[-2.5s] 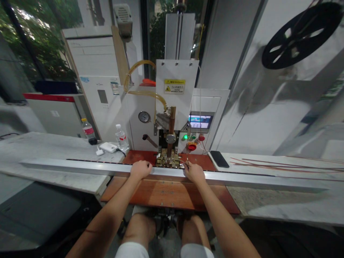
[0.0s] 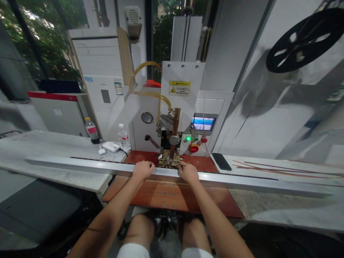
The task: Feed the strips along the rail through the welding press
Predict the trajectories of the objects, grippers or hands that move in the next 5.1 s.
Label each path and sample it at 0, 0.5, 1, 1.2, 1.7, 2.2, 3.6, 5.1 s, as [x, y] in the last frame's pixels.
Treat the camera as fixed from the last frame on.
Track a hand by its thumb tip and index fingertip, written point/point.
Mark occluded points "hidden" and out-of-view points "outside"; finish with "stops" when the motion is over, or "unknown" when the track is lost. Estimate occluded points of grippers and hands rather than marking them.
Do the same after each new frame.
left hand: [153, 164]/[152, 167] [154, 164]/[152, 167] [149, 160]/[147, 164] [146, 162]/[145, 165] [147, 164]/[145, 167] stops

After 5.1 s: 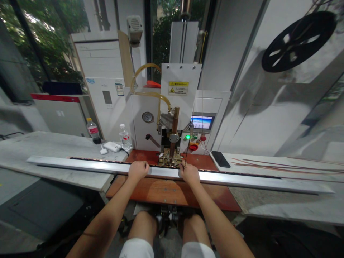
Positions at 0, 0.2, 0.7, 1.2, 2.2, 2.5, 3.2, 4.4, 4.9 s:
left hand: [147, 164]/[146, 167] [147, 164]/[146, 168] [147, 164]/[146, 168] [149, 164]/[147, 167] [151, 164]/[149, 167] [151, 164]/[149, 167] [152, 164]/[150, 167] stops
right hand: [181, 165]/[182, 166] [181, 165]/[182, 166] [182, 165]/[183, 166] [183, 165]/[185, 165] [185, 165]/[187, 165] [185, 165]/[187, 165] [186, 165]/[188, 166] [187, 164]/[189, 165] [187, 164]/[188, 163]

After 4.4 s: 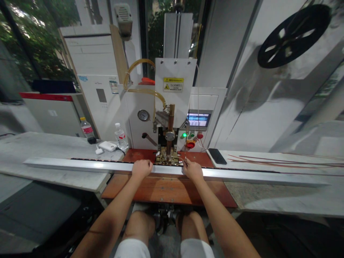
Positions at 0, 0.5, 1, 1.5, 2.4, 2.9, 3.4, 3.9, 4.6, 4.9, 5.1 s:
right hand: [184, 162]/[186, 162] [184, 162]/[185, 161] [184, 161]/[185, 163] [183, 160]/[185, 162] [180, 158]/[181, 159] [177, 160]/[179, 161] stops

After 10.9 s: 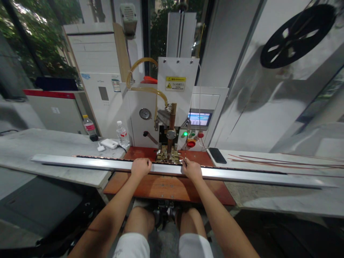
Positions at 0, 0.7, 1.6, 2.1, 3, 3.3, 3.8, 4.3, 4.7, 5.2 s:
right hand: [184, 162]/[185, 162] [185, 162]/[186, 162] [185, 161]/[186, 161] [185, 160]/[186, 161] [183, 160]/[184, 160] [181, 157]/[182, 158] [177, 159]/[178, 160] stops

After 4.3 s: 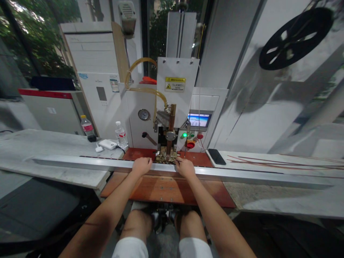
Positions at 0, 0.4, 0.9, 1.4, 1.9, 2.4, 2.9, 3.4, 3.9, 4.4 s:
left hand: [151, 159]/[149, 164] [148, 156]/[149, 159] [145, 159]/[143, 163] [144, 161]/[144, 164] stops

